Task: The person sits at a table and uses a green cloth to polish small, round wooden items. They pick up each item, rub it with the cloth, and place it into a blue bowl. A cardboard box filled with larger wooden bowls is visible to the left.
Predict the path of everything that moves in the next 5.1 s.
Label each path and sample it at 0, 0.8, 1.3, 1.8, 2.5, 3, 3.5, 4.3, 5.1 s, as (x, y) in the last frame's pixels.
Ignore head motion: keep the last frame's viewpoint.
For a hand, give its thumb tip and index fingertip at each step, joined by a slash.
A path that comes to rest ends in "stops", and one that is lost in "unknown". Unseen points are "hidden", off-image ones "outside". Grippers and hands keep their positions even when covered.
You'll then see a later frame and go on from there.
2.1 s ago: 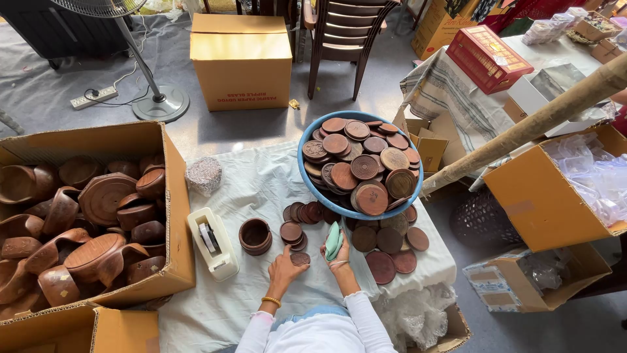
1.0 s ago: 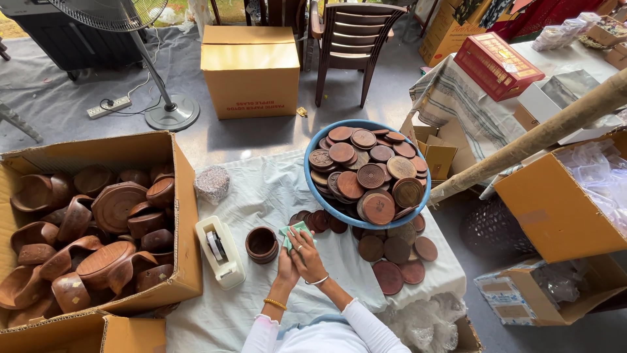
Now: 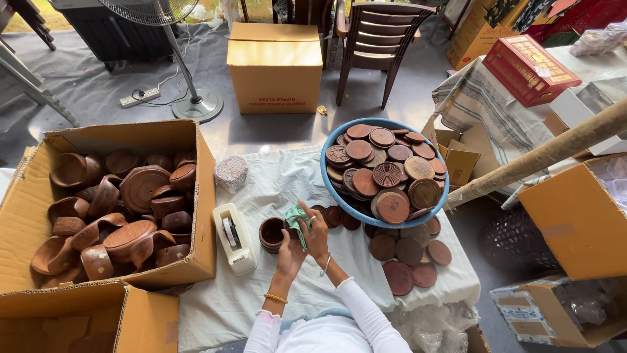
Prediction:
green cloth: (297, 221) (296, 222) (280, 220) (286, 218) (278, 219) (288, 214) (296, 220) (301, 224) (291, 225)
left hand: (283, 229)/(303, 222) (285, 231)/(300, 222) (277, 228)/(289, 218) (274, 228)/(286, 218) (280, 231)/(292, 222) (278, 230)/(294, 223) (283, 230)/(293, 223) (284, 231)/(295, 224) (279, 223)/(291, 216)
right hand: (299, 220)/(300, 200) (298, 225)/(293, 211) (281, 242)/(276, 222) (285, 236)/(283, 216) (286, 239)/(275, 221) (286, 228)/(281, 215) (297, 223)/(299, 209) (302, 220)/(299, 210) (293, 229)/(291, 218)

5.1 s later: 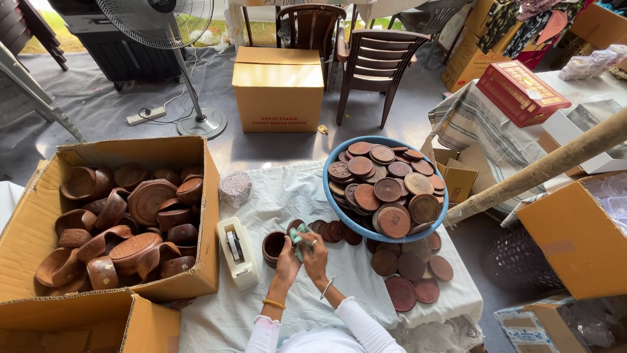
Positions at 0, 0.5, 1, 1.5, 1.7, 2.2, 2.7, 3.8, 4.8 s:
left hand: (287, 237)/(299, 230) (291, 239)/(297, 233) (299, 247)/(299, 240) (295, 242)/(296, 237) (297, 245)/(297, 241) (294, 249)/(292, 239) (294, 244)/(291, 241) (294, 246)/(291, 240) (290, 251)/(289, 245)
right hand: (300, 243)/(299, 232) (301, 248)/(299, 236) (312, 235)/(304, 230) (308, 237)/(303, 226) (297, 240)/(290, 232) (303, 243)/(294, 233) (297, 241)/(294, 225) (294, 235)/(290, 222) (287, 252)/(274, 240)

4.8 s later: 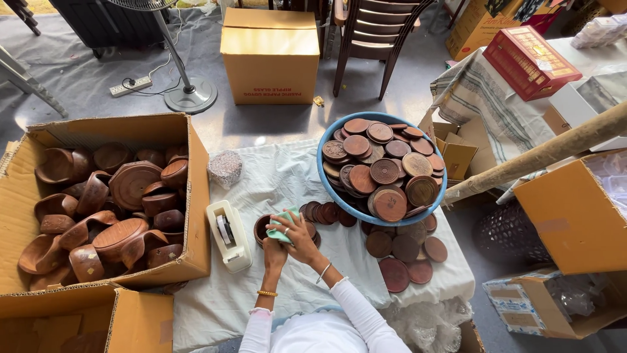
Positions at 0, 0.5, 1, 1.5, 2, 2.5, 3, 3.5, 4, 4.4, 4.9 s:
green cloth: (282, 226) (311, 230) (313, 231) (312, 234) (321, 228) (291, 228) (298, 221) (306, 234) (300, 229) (296, 227) (297, 225)
left hand: (286, 235)/(284, 229) (295, 232)/(286, 217) outside/(622, 344) outside/(537, 337) (315, 234)/(312, 203) (294, 233)/(293, 232) (292, 227)/(289, 223) (300, 232)/(294, 225) (298, 236)/(296, 230) (297, 240)/(297, 235) (303, 239)/(298, 234)
right hand: (282, 239)/(267, 228) (304, 221)/(304, 216) (308, 228)/(310, 223) (304, 232)/(305, 227) (312, 230)/(314, 221) (286, 239)/(279, 221) (301, 230)/(306, 205) (313, 215)/(302, 218) (302, 221)/(300, 213) (294, 232)/(287, 227) (303, 221)/(300, 215)

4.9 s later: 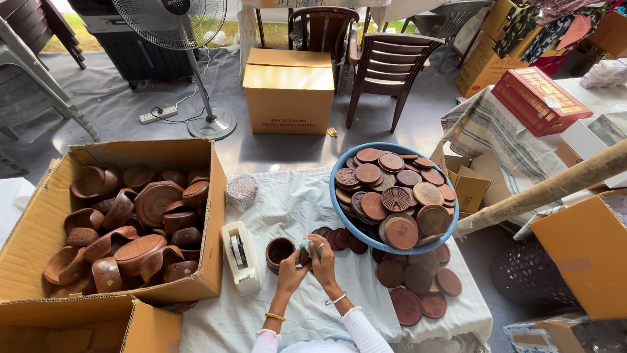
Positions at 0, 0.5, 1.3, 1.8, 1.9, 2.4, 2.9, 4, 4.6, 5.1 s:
green cloth: (306, 246) (298, 247) (308, 266) (305, 246) (305, 245) (297, 249) (312, 269) (295, 252) (313, 260) (296, 261)
round wooden coaster: (304, 257) (302, 255) (300, 251) hidden hidden hidden (306, 256) (298, 262) (304, 255) (302, 271)
left hand: (311, 261)/(306, 256) (301, 258)/(301, 255) (303, 252)/(299, 244) (296, 259)/(296, 257) (299, 260)/(298, 259) (303, 259)/(301, 253) (311, 260)/(305, 252) (305, 261)/(301, 250) (309, 256)/(306, 250) (307, 272)/(304, 267)
right hand: (312, 243)/(309, 237) (296, 253)/(291, 244) (312, 242)/(302, 240) (293, 261)/(283, 250) (296, 256)/(288, 247) (304, 247)/(300, 243) (319, 244)/(305, 248) (305, 256)/(303, 243) (316, 242)/(305, 241) (301, 260)/(298, 253)

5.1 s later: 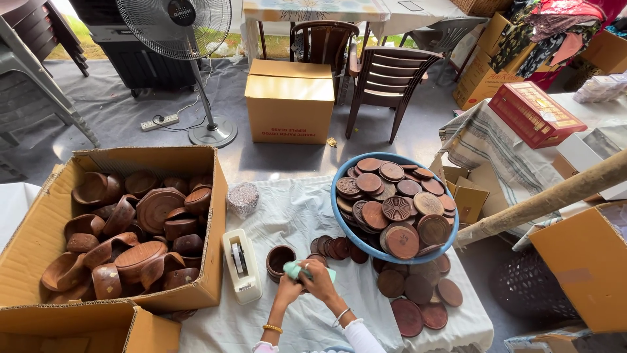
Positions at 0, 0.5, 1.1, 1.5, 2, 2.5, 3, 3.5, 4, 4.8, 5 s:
green cloth: (296, 271) (301, 258) (296, 268) (301, 257) (301, 265) (311, 268) (297, 268) (312, 254) (296, 250) (286, 247) (282, 247)
round wooden coaster: (302, 280) (296, 272) (296, 270) (296, 269) (297, 266) (299, 263) (296, 262) (293, 261) (295, 261) (284, 257) (286, 250)
left hand: (306, 281)/(303, 276) (303, 275)/(301, 266) (299, 276)/(298, 269) (304, 274)/(300, 262) (306, 271)/(305, 263) (302, 268)/(298, 257) (301, 274)/(301, 268) (289, 259)/(295, 257) (283, 253)/(295, 254) (279, 253)/(291, 249) (274, 252)/(289, 247)
right hand: (301, 269)/(298, 262) (302, 261)/(302, 253) (294, 274)/(285, 264) (301, 262)/(297, 253) (307, 262)/(302, 249) (310, 252)/(303, 252) (293, 272)/(286, 264) (313, 254)/(317, 241) (299, 263)/(290, 247) (291, 264)/(288, 244) (289, 266)/(288, 244)

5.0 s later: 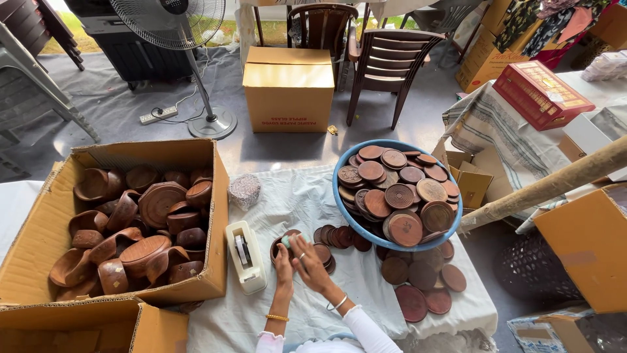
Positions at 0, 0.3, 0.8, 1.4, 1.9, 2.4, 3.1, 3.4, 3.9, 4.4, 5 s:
green cloth: (287, 240) (292, 238) (295, 246) (301, 247) (301, 252) (308, 255) (289, 244) (284, 256) (302, 244) (292, 254) (295, 248)
round wooden coaster: (291, 242) hidden hidden hidden hidden hidden hidden hidden (301, 264) hidden hidden
left hand: (279, 244)/(294, 239) (290, 247)/(293, 240) (301, 246)/(297, 239) (299, 251)/(306, 250) (296, 250)/(307, 258) (296, 252)/(306, 251) (286, 247)/(295, 244) (289, 252)/(298, 261) (293, 252)/(304, 260) (287, 250)/(298, 257) (297, 250)/(305, 259)
right hand: (294, 258)/(293, 237) (295, 257)/(288, 239) (303, 252)/(301, 233) (302, 250)/(298, 234) (299, 252)/(299, 244) (296, 260)/(293, 244) (294, 262)/(296, 244) (289, 270)/(282, 254) (309, 250)/(309, 251) (291, 268)/(283, 253) (295, 265)/(287, 249)

